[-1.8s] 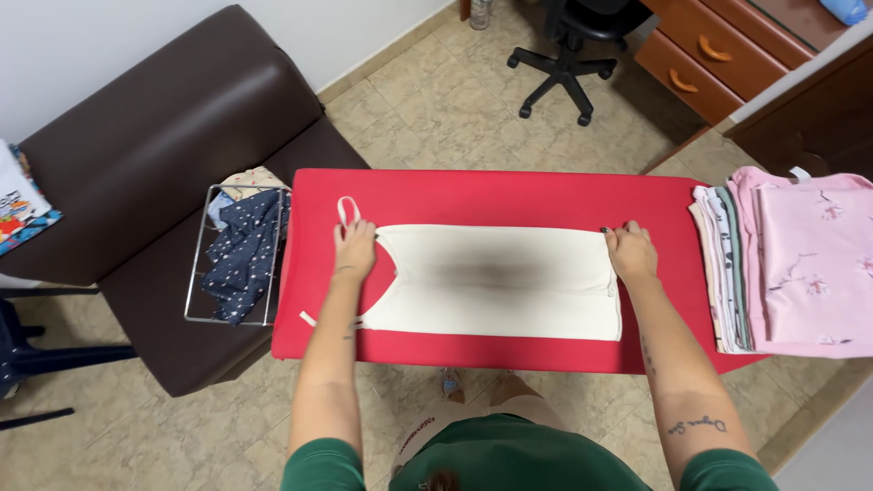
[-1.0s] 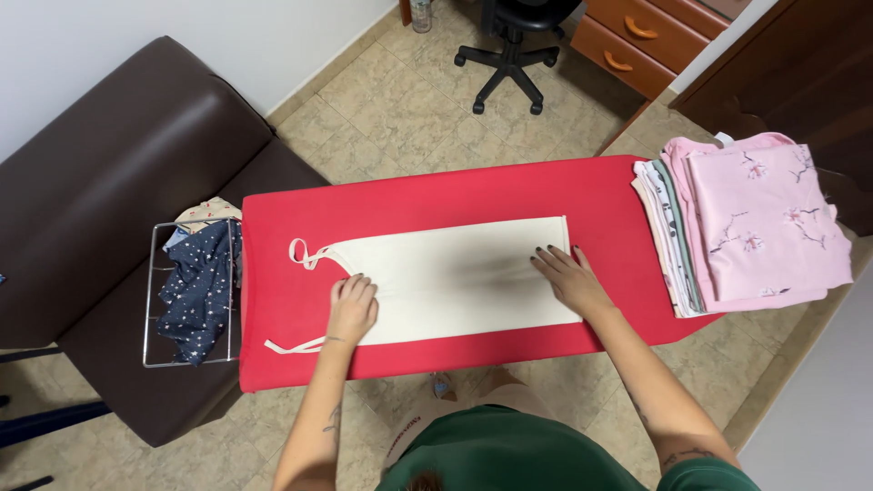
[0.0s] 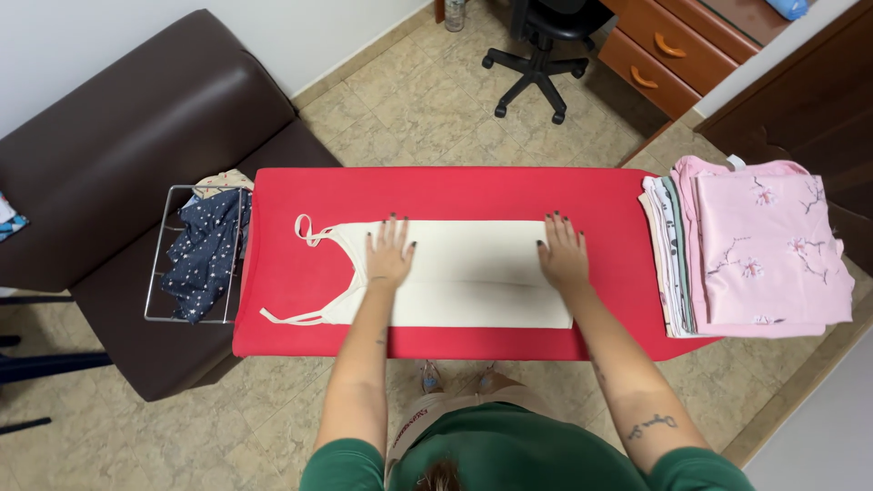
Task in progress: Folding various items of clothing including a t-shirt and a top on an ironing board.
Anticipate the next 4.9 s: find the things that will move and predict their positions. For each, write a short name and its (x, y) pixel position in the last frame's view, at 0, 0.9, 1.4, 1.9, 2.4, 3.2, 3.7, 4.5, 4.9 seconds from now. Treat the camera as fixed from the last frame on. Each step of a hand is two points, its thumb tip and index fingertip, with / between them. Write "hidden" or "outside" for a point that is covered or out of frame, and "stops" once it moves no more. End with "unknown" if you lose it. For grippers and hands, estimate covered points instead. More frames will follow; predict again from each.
cream camisole top with ribbon bow: (464, 274) (464, 273) (519, 272) (466, 268) (434, 278) (409, 278) (442, 243) (476, 276) (472, 273)
left hand: (414, 245)/(406, 216) (493, 280)/(490, 249) (460, 287)/(458, 258) (386, 252)/(403, 238) (361, 259)/(380, 248) (420, 294)/(394, 275) (383, 198)/(424, 185) (427, 327)/(416, 302) (433, 283)/(420, 270)
right hand: (538, 243)/(549, 214) (564, 274)/(558, 264) (630, 252)/(622, 231) (427, 258)/(441, 216) (364, 281)/(382, 240) (459, 271)/(453, 256) (461, 318)/(418, 275) (526, 335)/(535, 319) (522, 291)/(532, 275)

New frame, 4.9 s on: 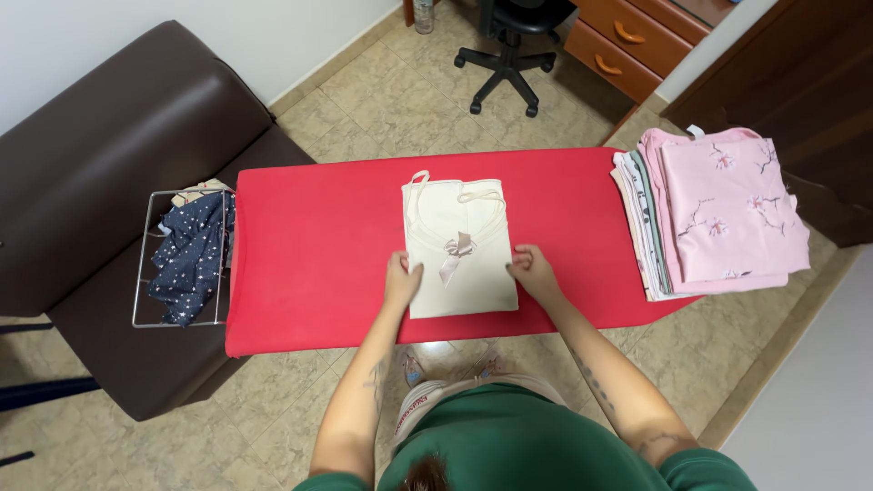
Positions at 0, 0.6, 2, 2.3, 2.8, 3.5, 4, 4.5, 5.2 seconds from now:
cream camisole top with ribbon bow: (458, 250) (467, 249) (464, 231) (467, 232) (468, 231) (466, 226) (465, 230) stops
left hand: (421, 264)/(407, 253) (428, 247)/(420, 249) (425, 206)/(419, 179) (429, 206)/(422, 177) (428, 256)/(413, 234) (434, 241)/(421, 212) (441, 204)/(432, 178) (437, 251)/(421, 224) (429, 228)/(418, 212)
right hand: (507, 264)/(515, 248) (518, 245)/(520, 240) (504, 194)/(506, 168) (504, 189)/(508, 171) (517, 243)/(530, 224) (514, 225)/(517, 201) (483, 201)/(498, 171) (490, 257)/(496, 224) (491, 224)/(495, 206)

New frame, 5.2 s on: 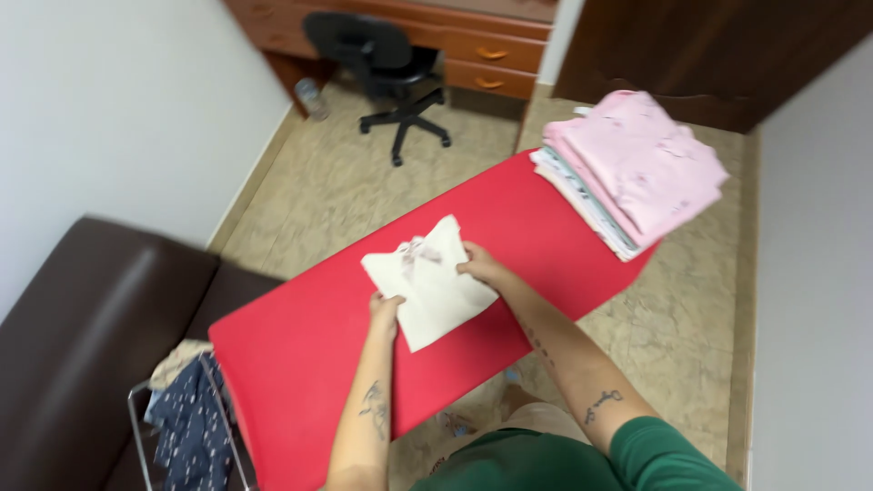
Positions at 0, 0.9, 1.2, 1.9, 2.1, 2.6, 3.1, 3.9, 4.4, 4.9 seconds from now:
cream camisole top with ribbon bow: (431, 284) (700, 220) (741, 201) (726, 200) (724, 191) (565, 216) (520, 238) (512, 262) stops
left hand: (404, 295)/(387, 283) (648, 244)/(625, 200) (682, 225)/(662, 177) (664, 224)/(652, 173) (664, 222)/(642, 173) (524, 254)/(495, 218) (466, 274)/(450, 267) (459, 362)/(436, 360) outside outside
right hand: (456, 266)/(452, 246) (752, 204)/(718, 174) (780, 191)/(751, 170) (768, 192)/(743, 159) (763, 182)/(733, 152) (598, 202)/(565, 159) (546, 227)/(544, 186) (522, 306)/(498, 278) (462, 476)/(436, 471) (341, 490)/outside

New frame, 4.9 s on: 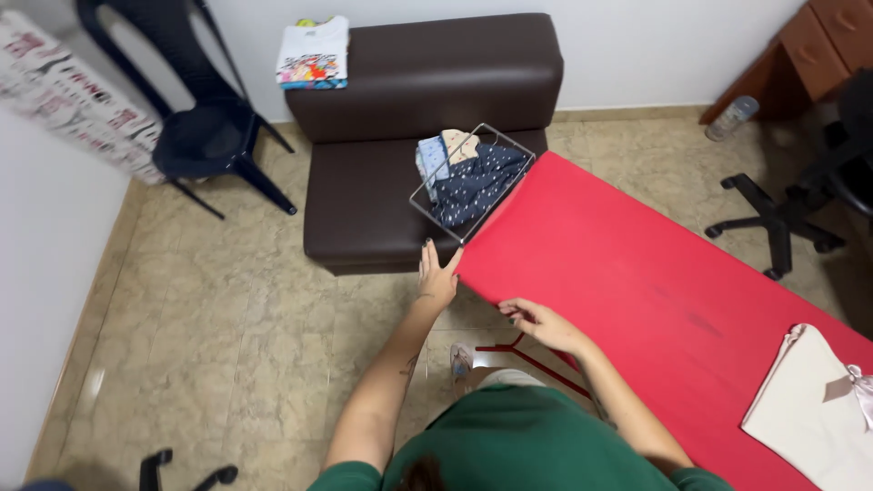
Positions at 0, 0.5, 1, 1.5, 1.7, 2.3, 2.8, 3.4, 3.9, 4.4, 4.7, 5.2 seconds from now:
navy star-print shorts: (475, 185) (465, 184) (521, 288) (579, 312) (660, 355) outside outside outside outside outside outside outside
left hand: (457, 275)/(462, 246) (457, 224)/(456, 205) (524, 289)/(566, 267) (574, 377)/(628, 324) (627, 423)/(704, 366) outside outside outside outside outside outside outside
right hand: (515, 322)/(500, 304) (489, 275)/(483, 260) (518, 310)/(542, 301) (624, 349)/(632, 337) (683, 399)/(705, 379) outside outside outside outside outside outside unknown

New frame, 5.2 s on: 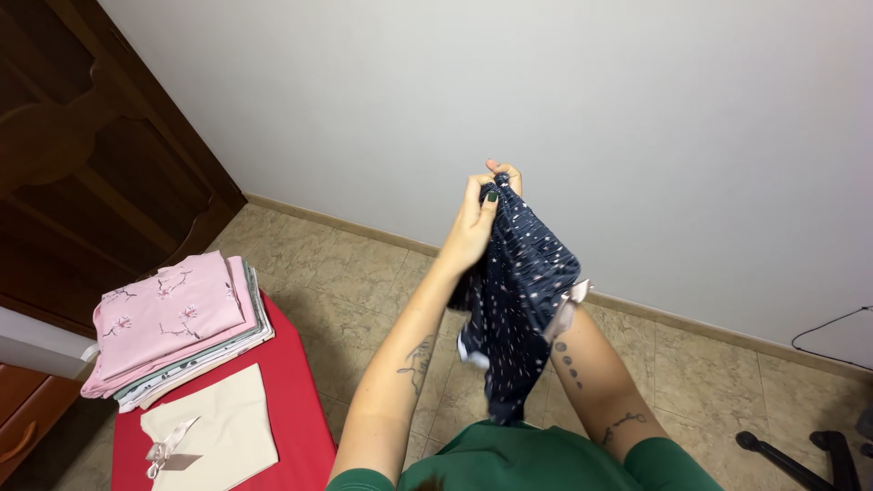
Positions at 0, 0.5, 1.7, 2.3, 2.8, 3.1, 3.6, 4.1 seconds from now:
navy star-print shorts: (518, 293) (485, 267) (402, 336) (326, 458) outside outside outside outside
left hand: (491, 192)/(495, 188) (489, 219)/(488, 215) (348, 309)/(340, 315) outside outside outside outside outside
right hand: (513, 187)/(516, 171) (526, 228)/(531, 203) (429, 293)/(431, 291) (321, 394)/(303, 392) outside outside outside outside

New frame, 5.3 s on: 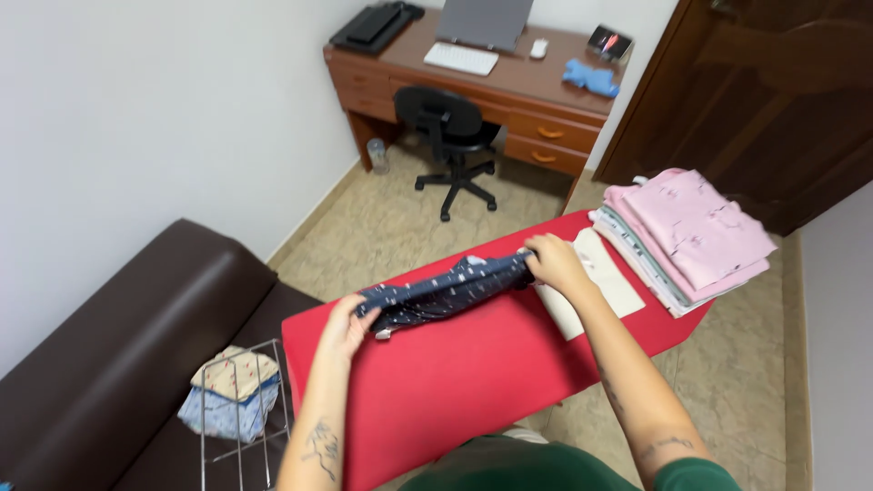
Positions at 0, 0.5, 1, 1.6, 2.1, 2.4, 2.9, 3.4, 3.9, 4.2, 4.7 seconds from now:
navy star-print shorts: (445, 292) (426, 187) (440, 322) (448, 341) (447, 351) (453, 357) (460, 368) (457, 368) stops
left hand: (361, 296)/(365, 296) (338, 210)/(337, 193) (382, 386)/(385, 365) (387, 423)/(388, 398) (379, 350)/(353, 346) (382, 361)/(363, 342) (387, 369)/(373, 357) (382, 358)/(370, 355) (374, 353)/(363, 354) (375, 355)/(361, 353) (374, 362)/(364, 342)
right hand: (532, 257)/(528, 254) (533, 163)/(516, 153) (526, 357)/(519, 353) (536, 375)/(524, 375) (433, 311)/(411, 299) (445, 310)/(435, 303) (481, 294)/(470, 285) (499, 330)/(480, 314) (504, 321)/(492, 305) (514, 340)/(495, 327) (505, 345)/(495, 334)

